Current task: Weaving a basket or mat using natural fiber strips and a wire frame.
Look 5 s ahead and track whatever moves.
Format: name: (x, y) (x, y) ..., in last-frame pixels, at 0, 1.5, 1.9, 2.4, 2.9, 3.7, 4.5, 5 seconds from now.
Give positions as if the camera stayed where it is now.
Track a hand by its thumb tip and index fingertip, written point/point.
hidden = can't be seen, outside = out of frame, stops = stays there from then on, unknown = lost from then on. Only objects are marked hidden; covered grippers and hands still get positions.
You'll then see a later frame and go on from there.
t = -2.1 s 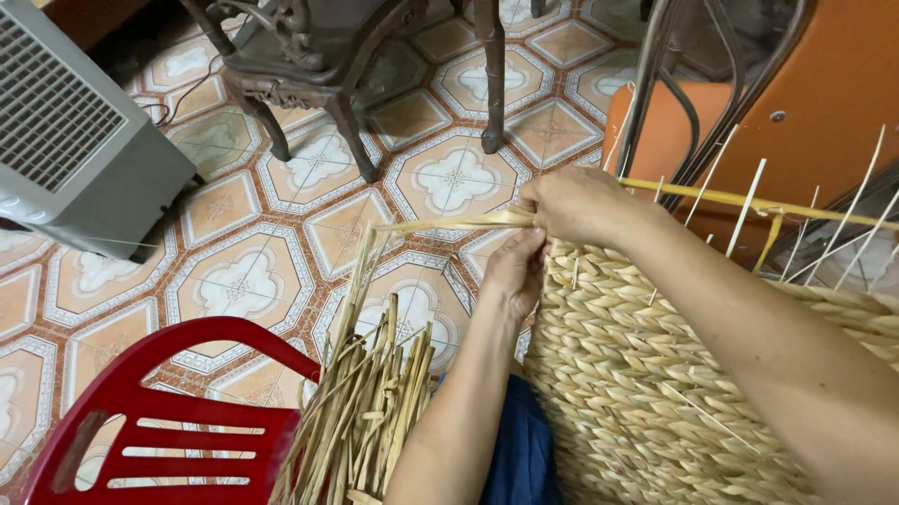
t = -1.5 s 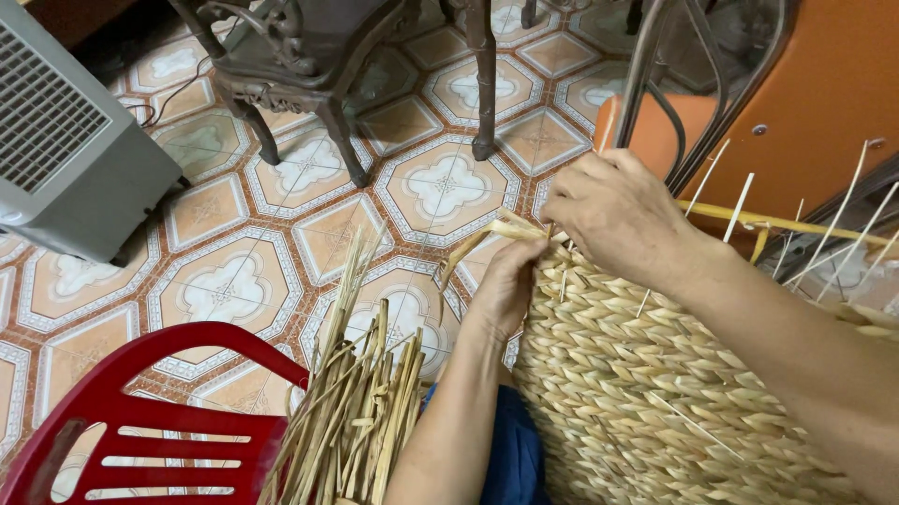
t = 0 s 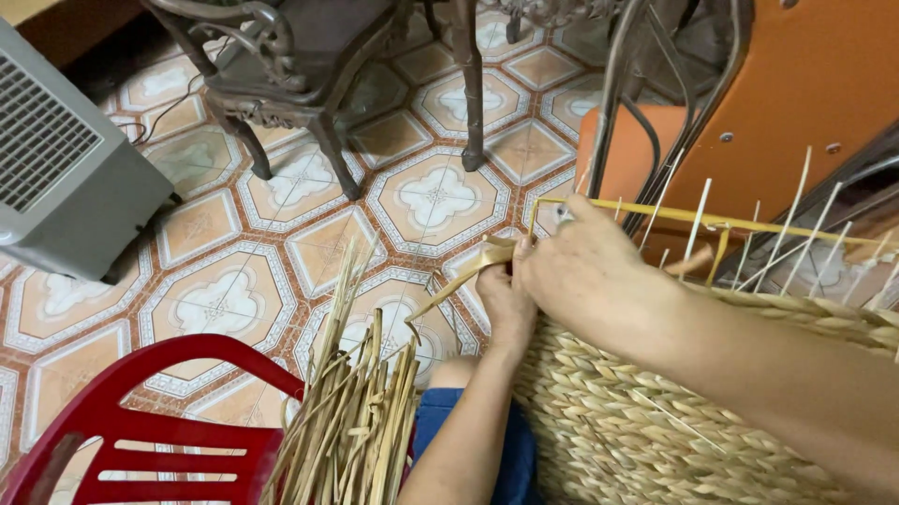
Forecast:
woven fiber panel on yellow wire frame: (681, 393) (666, 364) (664, 367) (665, 364) (669, 379) (678, 383) (673, 378) (667, 377)
short tan fiber strip: hidden (543, 375) (503, 372) (509, 373) (533, 368) (619, 267) (622, 266) (581, 273)
long straw-colored fiber strip: (452, 286) (700, 351) (676, 350) (720, 321) (598, 296) hidden (702, 405) (563, 308)
left hand: (525, 243)/(530, 247) (544, 251)/(542, 246) (528, 244)/(530, 245) (545, 247)/(545, 245) (549, 246)/(554, 249) (557, 252)/(559, 251) (557, 251)/(558, 251) (555, 259)/(554, 256)
right hand: (557, 285)/(567, 287) (607, 275)/(594, 252) (543, 255)/(544, 249) (598, 268)/(596, 230) (624, 310)/(642, 313) (587, 266)/(574, 254) (579, 255)/(576, 255) (593, 272)/(591, 254)

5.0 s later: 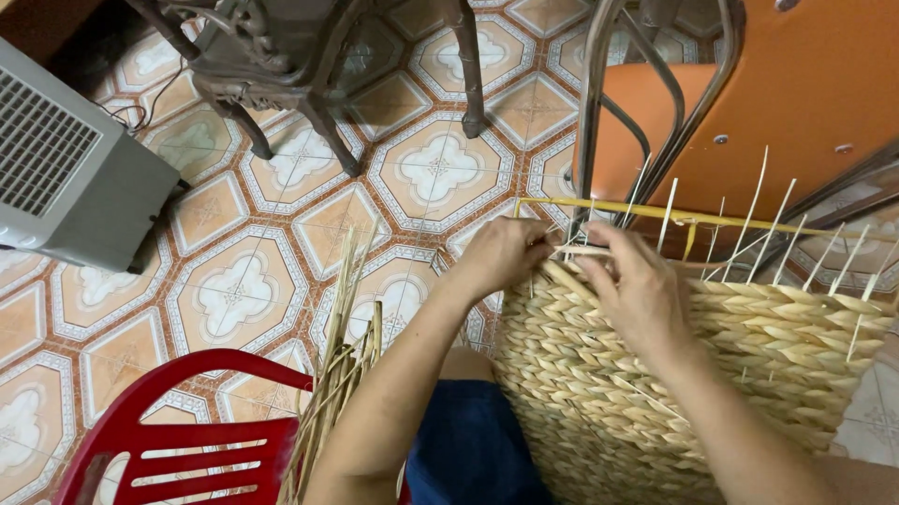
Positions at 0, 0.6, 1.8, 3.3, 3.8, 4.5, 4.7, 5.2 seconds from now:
short tan fiber strip: (587, 251) (599, 254) (611, 261) (612, 258) (571, 251) hidden hidden hidden
long straw-colored fiber strip: (573, 285) (593, 290) (651, 325) (674, 353) (586, 289) (576, 291) (786, 301) (715, 261)
wide pale fiber strip: hidden hidden hidden hidden (766, 309) (746, 337) (691, 321) (581, 288)
left hand: (550, 251)/(549, 246) (550, 244)/(548, 223) (381, 354)/(380, 359) (561, 257)/(558, 244) (552, 269)/(547, 260) (554, 245)/(552, 234) (576, 268)/(578, 255) (565, 244)/(562, 247)
right hand: (587, 265)/(586, 245) (615, 291)/(632, 281) unknown

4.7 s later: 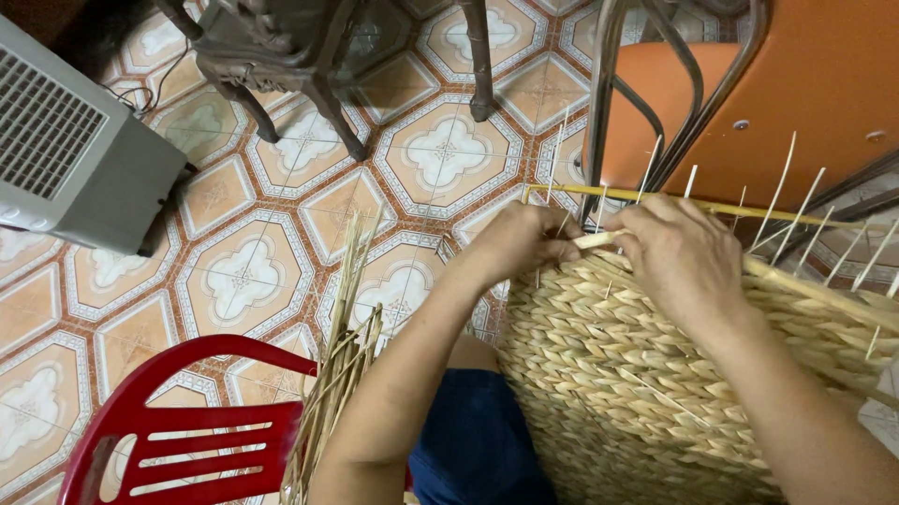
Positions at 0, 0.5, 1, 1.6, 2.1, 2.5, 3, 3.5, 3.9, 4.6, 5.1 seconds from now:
short tan fiber strip: hidden hidden hidden hidden hidden (609, 176) (608, 235) (622, 244) (632, 251) hidden hidden
long straw-colored fiber strip: (794, 285) (722, 243) (632, 261) (712, 291) (735, 319) (757, 346) (640, 336) (651, 371) (660, 368) (765, 165) (797, 284)
wide pale fiber strip: (693, 307) (582, 272) (656, 332) (603, 279) (825, 288) (762, 225) (782, 280) (632, 261) (817, 332) (625, 279) (662, 325)
left hand: (577, 252)/(580, 239) (566, 227)/(563, 230) (584, 244)/(586, 241) (570, 227)/(565, 214) (598, 262)/(592, 249) (579, 235)/(572, 234) (586, 243)/(589, 241) (588, 251)/(603, 240) (592, 235)/(594, 229) (606, 241)/(596, 242) (602, 246)/(599, 251)
right hand: (613, 241)/(616, 232) (582, 242)/(582, 239) (647, 272)/(673, 272) (612, 307)/(623, 284) (653, 259)/(653, 244) (593, 246)/(594, 235) (632, 274)/(649, 229) (638, 280)/(657, 282) (651, 290)/(680, 269) (632, 253)/(632, 248) (658, 270)/(677, 248)

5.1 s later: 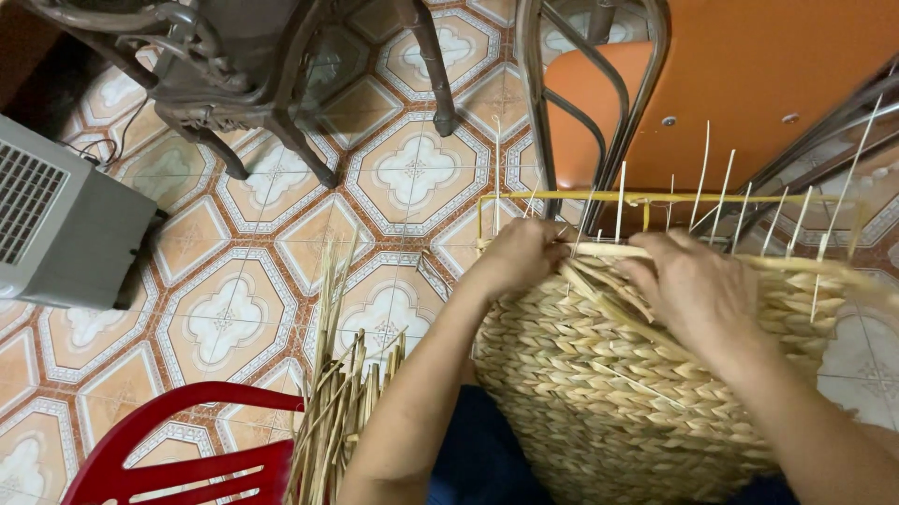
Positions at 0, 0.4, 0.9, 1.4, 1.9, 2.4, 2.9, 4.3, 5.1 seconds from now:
short tan fiber strip: hidden (627, 290) (618, 256) (609, 221) hidden hidden hidden hidden hidden
long straw-colored fiber strip: (766, 262) (637, 264) (675, 262) (645, 275) (617, 287) (671, 305) (625, 280) (737, 184) (658, 256)
wide pale fiber strip: (632, 320) (658, 328) (790, 316) (766, 157) (806, 266) (630, 255) (794, 350) (656, 320) (701, 358)
left hand: (565, 251)/(564, 256) (567, 244)/(564, 237) (573, 244)/(574, 234) (581, 247)/(570, 249) (594, 252)/(591, 251) (588, 244)/(591, 234) (588, 232)/(593, 237) (600, 236)/(602, 246) (615, 256)/(614, 257)
right hand: (619, 267)/(635, 244) (655, 283)/(680, 275) (625, 292)/(619, 269) (604, 259)/(606, 249) (623, 263)/(637, 232) (638, 268)/(671, 277) (640, 292)/(649, 281) (640, 242)/(631, 235) (684, 273)/(699, 247)

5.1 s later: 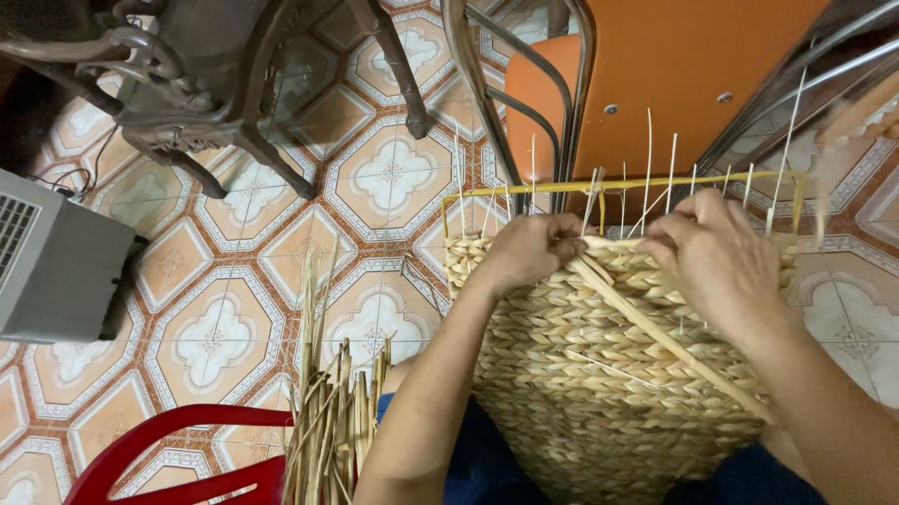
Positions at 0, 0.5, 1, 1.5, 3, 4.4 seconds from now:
long straw-colored fiber strip: (621, 245) (631, 265) (638, 260) (819, 290) (766, 330) (623, 284)
wide pale fiber strip: (667, 341) (664, 336) (665, 334) (608, 267) (586, 110) (592, 201)
left hand: (580, 248)/(580, 250) (573, 238)/(567, 218) (577, 229)/(576, 232) (581, 236)/(586, 234) (579, 226)/(565, 231) (586, 230)/(587, 232)
right hand: (646, 260)/(659, 234) (652, 283)/(667, 268) (669, 282)/(682, 272) (606, 280)/(613, 263) (608, 231)/(603, 214) (650, 221)/(642, 219)

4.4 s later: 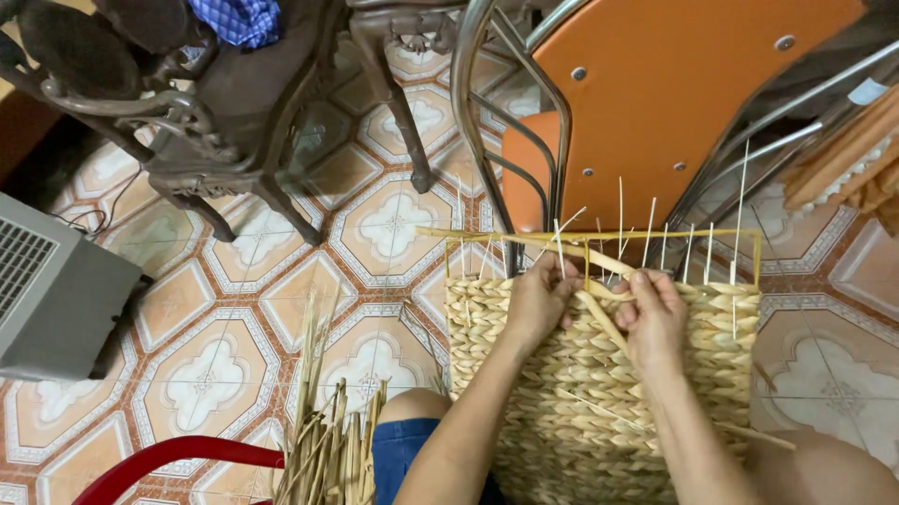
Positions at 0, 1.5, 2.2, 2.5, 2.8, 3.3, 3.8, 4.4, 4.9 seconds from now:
long straw-colored fiber strip: (611, 330) (737, 315) (770, 384) (615, 321) (652, 344) (618, 317) (771, 396) (716, 212) (780, 334)
wide pale fiber strip: (583, 254) (615, 356) (640, 206) (628, 175) (745, 279) (717, 293) (738, 293) (690, 311) (653, 326)
left hand: (577, 279)/(578, 280) (591, 318)/(613, 281) (588, 283)/(586, 288) (589, 273)/(588, 276) (593, 286)/(599, 279) (583, 262)/(592, 260) (610, 284)/(604, 293) (608, 283)/(594, 289) (609, 285)/(608, 291)
right hand: (634, 274)/(627, 272) (624, 380)/(626, 372) (611, 283)/(613, 280) (603, 285)/(602, 285) (636, 297)/(648, 272) (639, 336)/(649, 320) (633, 289)/(638, 300) (632, 285)/(635, 285) (656, 286)/(650, 274)

